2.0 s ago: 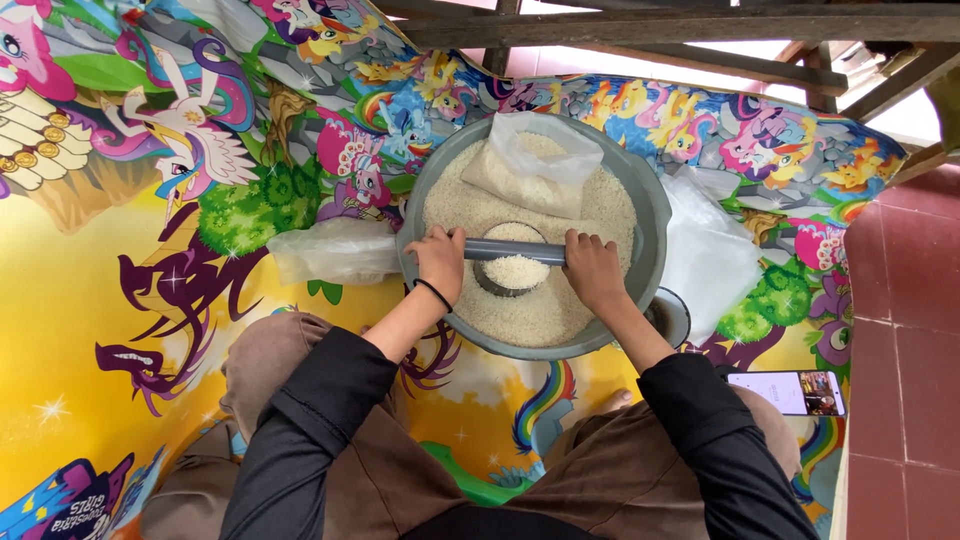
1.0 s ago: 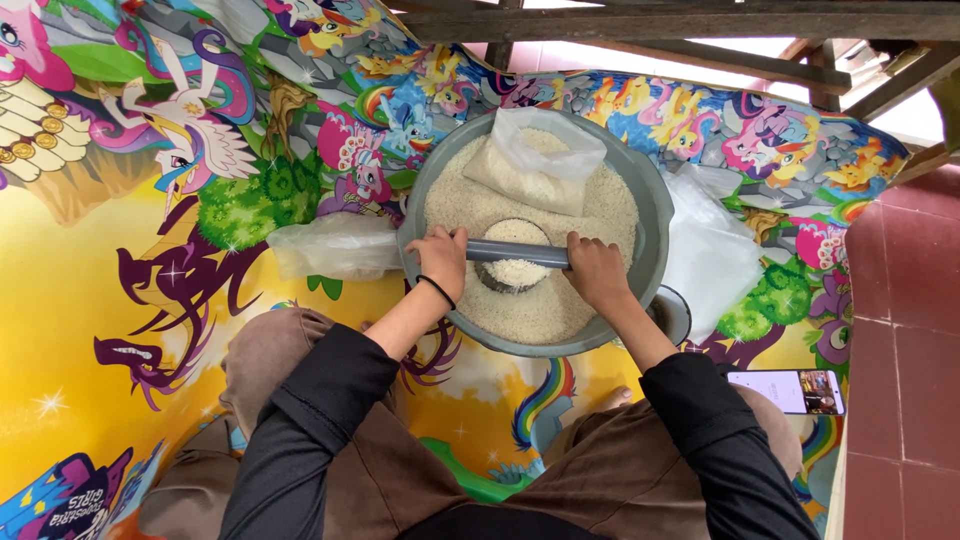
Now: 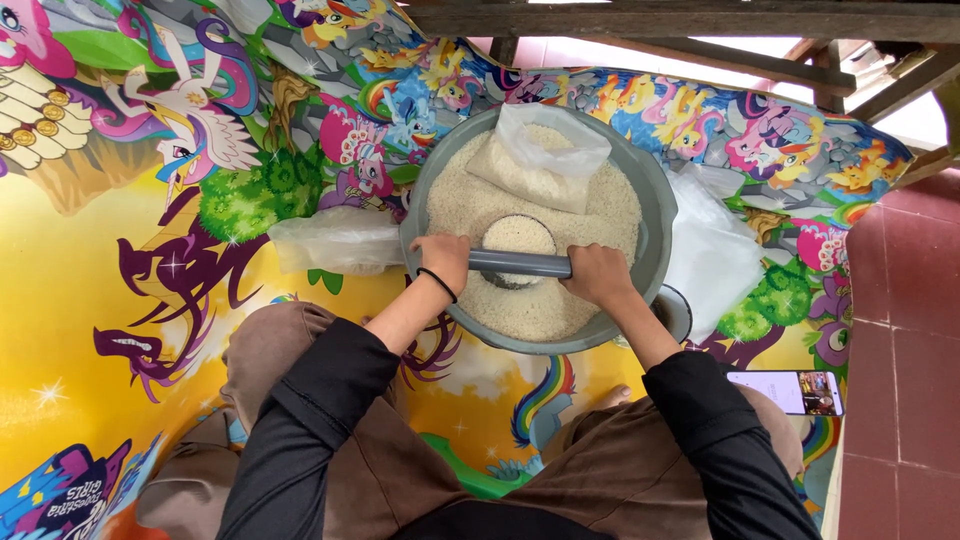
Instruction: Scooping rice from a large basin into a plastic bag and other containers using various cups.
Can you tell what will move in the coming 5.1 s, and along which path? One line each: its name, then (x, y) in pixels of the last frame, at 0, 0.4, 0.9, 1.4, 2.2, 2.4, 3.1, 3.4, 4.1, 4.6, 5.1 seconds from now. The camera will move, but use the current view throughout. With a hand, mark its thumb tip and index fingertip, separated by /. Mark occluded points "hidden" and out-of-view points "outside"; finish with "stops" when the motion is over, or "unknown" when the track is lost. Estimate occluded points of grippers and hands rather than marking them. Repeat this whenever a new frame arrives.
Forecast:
gray plastic pipe: (518, 262) (517, 265) (518, 270) (516, 289) (616, 266) (631, 262) (750, 288) (686, 311) (695, 334) stops
metal measuring cup of rice: (518, 246) (518, 246) (518, 246) (518, 246) (518, 246) (518, 246) (518, 246) (518, 246) (518, 246) (513, 250) (547, 249)
left hand: (447, 265)/(451, 248) (444, 266)/(446, 255) (444, 270)/(443, 261) (446, 286)/(444, 273) (542, 285)/(528, 258) (563, 264)/(572, 215) (482, 240)/(484, 209) (470, 253)/(460, 236) (463, 279)/(450, 261) (470, 281)/(460, 261) (479, 280)/(467, 262)
right hand: (567, 276)/(576, 262) (565, 283)/(574, 267) (561, 289)/(572, 278) (563, 313)/(574, 304) (580, 284)/(579, 254) (577, 276)/(586, 243) (737, 269)/(764, 273) (704, 298)/(712, 294) (572, 291)/(585, 264) (485, 275)/(525, 215) (516, 262)/(573, 223)

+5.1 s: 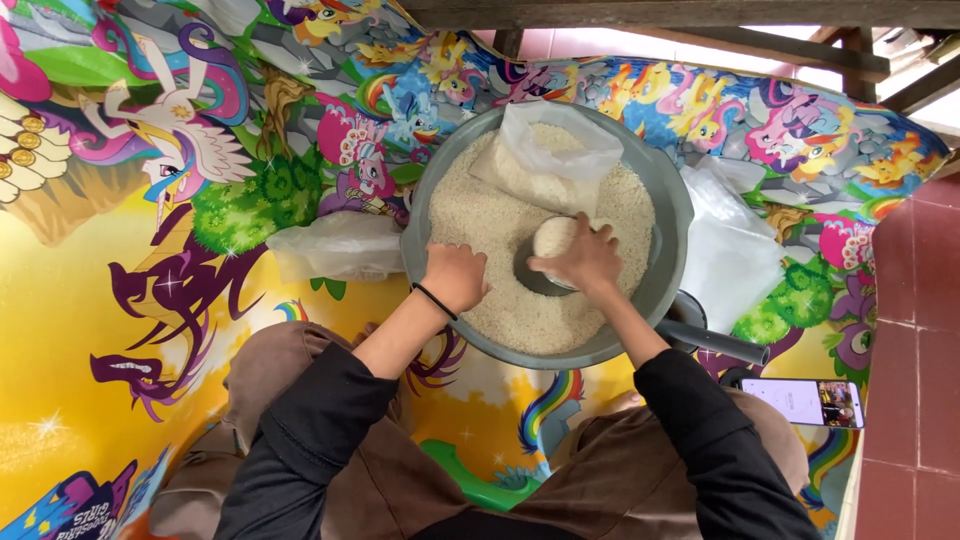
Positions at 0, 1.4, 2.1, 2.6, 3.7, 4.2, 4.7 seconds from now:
metal measuring cup of rice: (555, 252) (605, 253) stops
open plastic bag of rice: (549, 159) (534, 156) (506, 196) (503, 250) (517, 249) (505, 274) (514, 261)
left hand: (484, 283)/(471, 263) (471, 257)/(455, 240) (480, 233)/(487, 220) (489, 254)/(484, 245) (466, 238)/(479, 210) (438, 276)/(461, 238) (452, 256)/(473, 233)
right hand: (521, 265)/(582, 221) (527, 195)/(521, 190) (507, 254)/(504, 257) (485, 306)/(479, 305) (556, 273)/(557, 242) (549, 313)/(550, 313) (562, 292)/(562, 281)

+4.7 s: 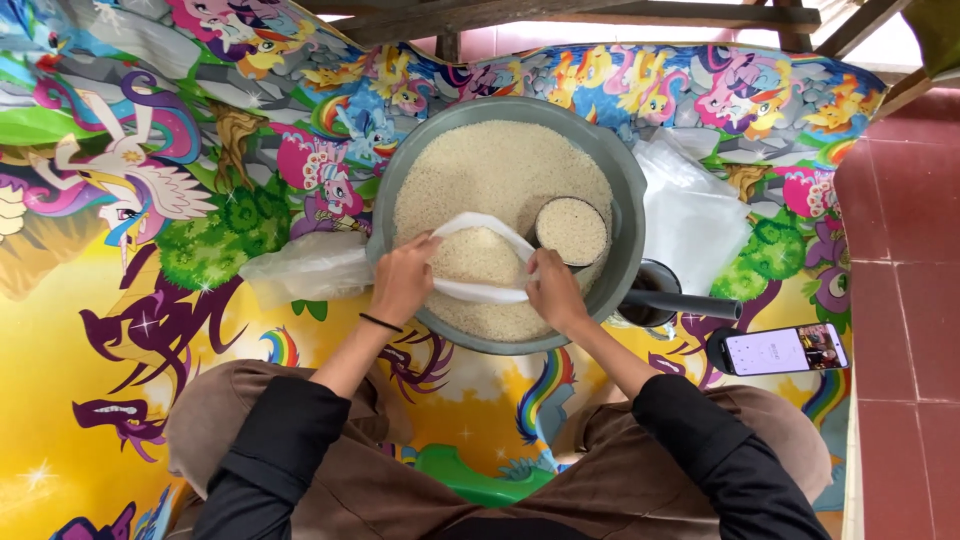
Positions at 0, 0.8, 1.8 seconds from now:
right hand: (533, 283)/(531, 273) (524, 296)/(511, 256) (566, 238)/(577, 221)

